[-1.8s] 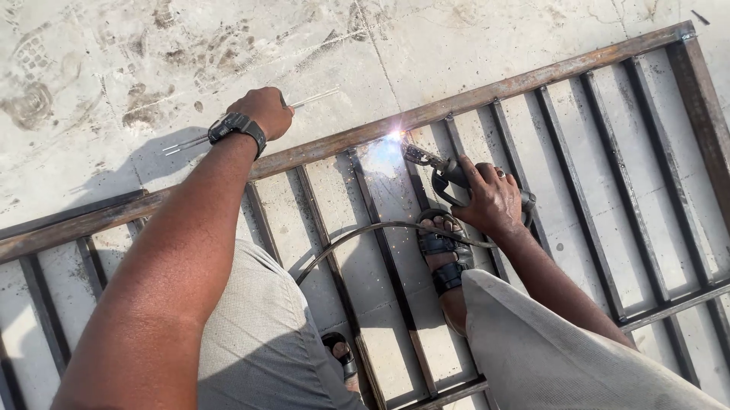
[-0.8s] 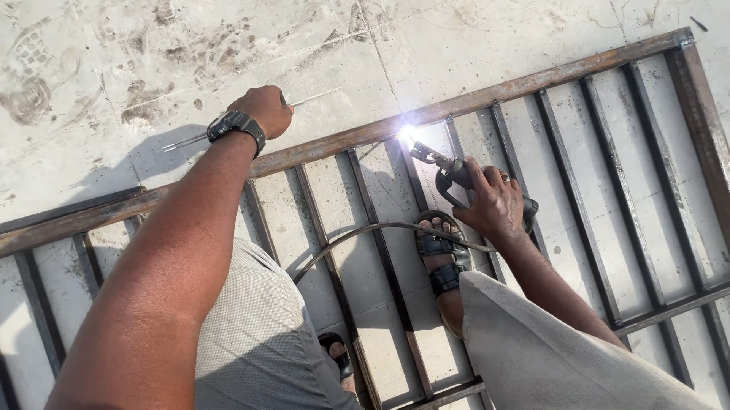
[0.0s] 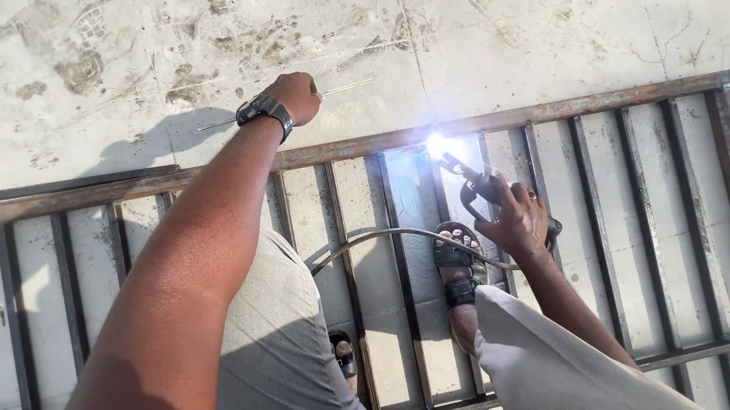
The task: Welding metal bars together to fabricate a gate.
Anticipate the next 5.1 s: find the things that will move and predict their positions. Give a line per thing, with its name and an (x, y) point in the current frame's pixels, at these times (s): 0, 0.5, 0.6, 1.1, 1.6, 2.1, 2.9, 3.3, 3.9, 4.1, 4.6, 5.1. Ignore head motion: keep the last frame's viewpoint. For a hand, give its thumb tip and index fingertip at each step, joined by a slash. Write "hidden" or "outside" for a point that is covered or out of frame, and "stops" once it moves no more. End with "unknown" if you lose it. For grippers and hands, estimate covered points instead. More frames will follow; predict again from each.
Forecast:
black welding electrode holder: (486, 188) (429, 169) (412, 174) (386, 175) stops
bunch of thin welding rods: (287, 104) (187, 99) (166, 93) (134, 97) (147, 106) stops
left hand: (316, 95)/(309, 94) (201, 76)/(199, 80) (174, 70)/(170, 75) (144, 74)/(142, 77) (157, 76)/(155, 79) (153, 76)/(151, 79) (157, 77)/(155, 81) (161, 79)/(159, 81) stops
right hand: (482, 225)/(496, 172) (450, 209)/(430, 152) (429, 204)/(405, 160) (404, 203)/(374, 164) (403, 204)/(373, 164) (403, 200)/(374, 163) (404, 200)/(373, 162) (402, 199)/(372, 163) (405, 194)/(374, 163) (403, 196)/(372, 166) (407, 190)/(373, 164) (401, 191)/(371, 164)

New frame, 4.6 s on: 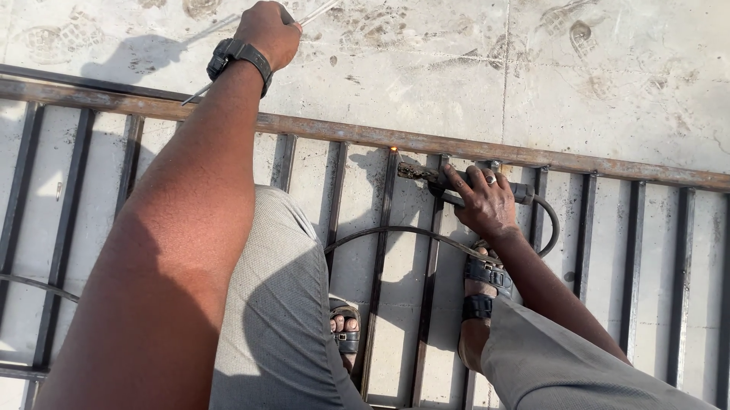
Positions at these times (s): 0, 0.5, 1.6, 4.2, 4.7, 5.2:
black welding electrode holder: (451, 181) (452, 182) (452, 182) hidden hidden outside
bunch of thin welding rods: (269, 43) (272, 44) (273, 47) outside outside outside
left hand: (295, 26)/(291, 28) (297, 28)/(293, 29) (298, 31)/(292, 31) outside outside outside

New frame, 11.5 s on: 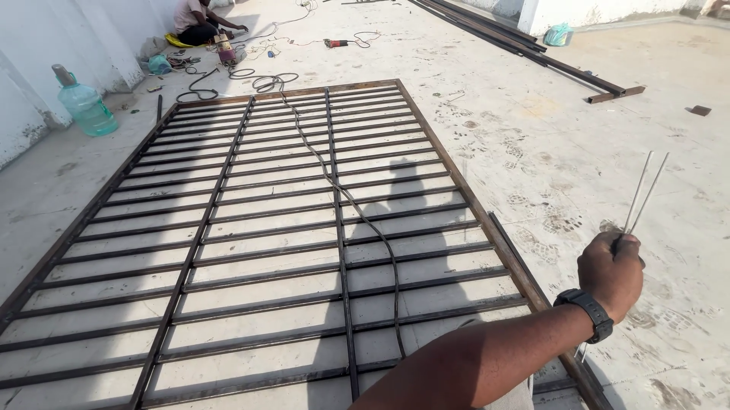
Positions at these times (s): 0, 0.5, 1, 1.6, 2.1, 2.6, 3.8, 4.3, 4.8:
bunch of thin welding rods: (618, 251) (620, 256) (631, 268) (633, 273) (634, 278) (661, 285) (589, 248) (575, 249) (583, 237)
left hand: (632, 235)/(639, 245) (634, 249)/(639, 256) (646, 256)/(648, 263) (652, 262)/(651, 271) (654, 267)/(653, 276) (678, 274)/(675, 285) (617, 231)/(619, 246) (599, 225)/(599, 242) (599, 222)/(607, 234)

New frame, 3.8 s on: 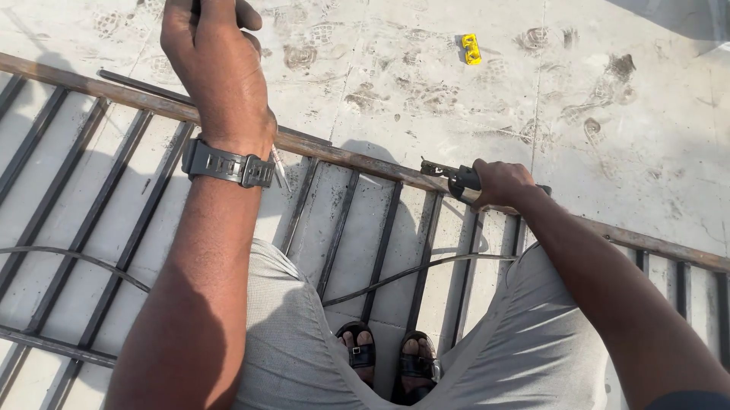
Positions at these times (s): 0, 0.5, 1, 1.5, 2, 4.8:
black welding electrode holder: (468, 182) (457, 195) (447, 199) (445, 200) (441, 200) (425, 180)
bunch of thin welding rods: (219, 34) (212, 48) (197, 26) (201, 41) (207, 45) outside
left hand: outside/(242, 5) outside/(224, 15) outside (199, 11)/(219, 13) (202, 12)/(223, 14) outside
right hand: (477, 214)/(482, 180) (468, 220)/(466, 192) (461, 221)/(455, 193) (458, 220)/(454, 194) (457, 222)/(451, 195) (432, 196)/(427, 182)

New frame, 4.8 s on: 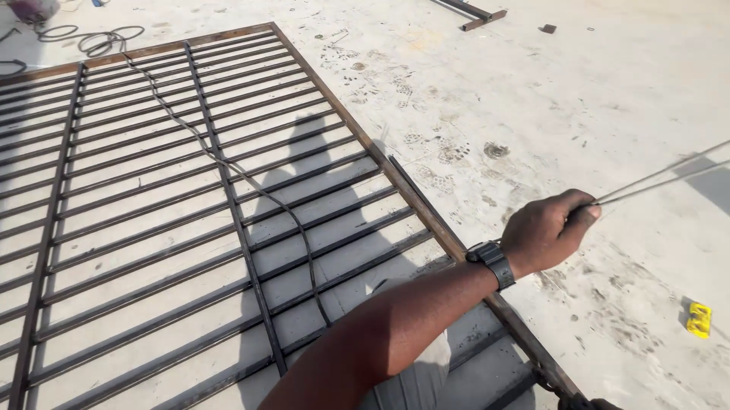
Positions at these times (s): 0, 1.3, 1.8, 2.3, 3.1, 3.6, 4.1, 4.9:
black welding electrode holder: (574, 401) outside stops
left hand: (599, 213)/(596, 210) (522, 181)/(514, 203) (526, 183)/(530, 201) (531, 183)/(531, 204) (534, 182)/(530, 205) (528, 186)/(527, 205) (509, 186)/(501, 199) (512, 178)/(505, 202)
right hand: outside/(576, 406) outside outside outside outside outside outside outside

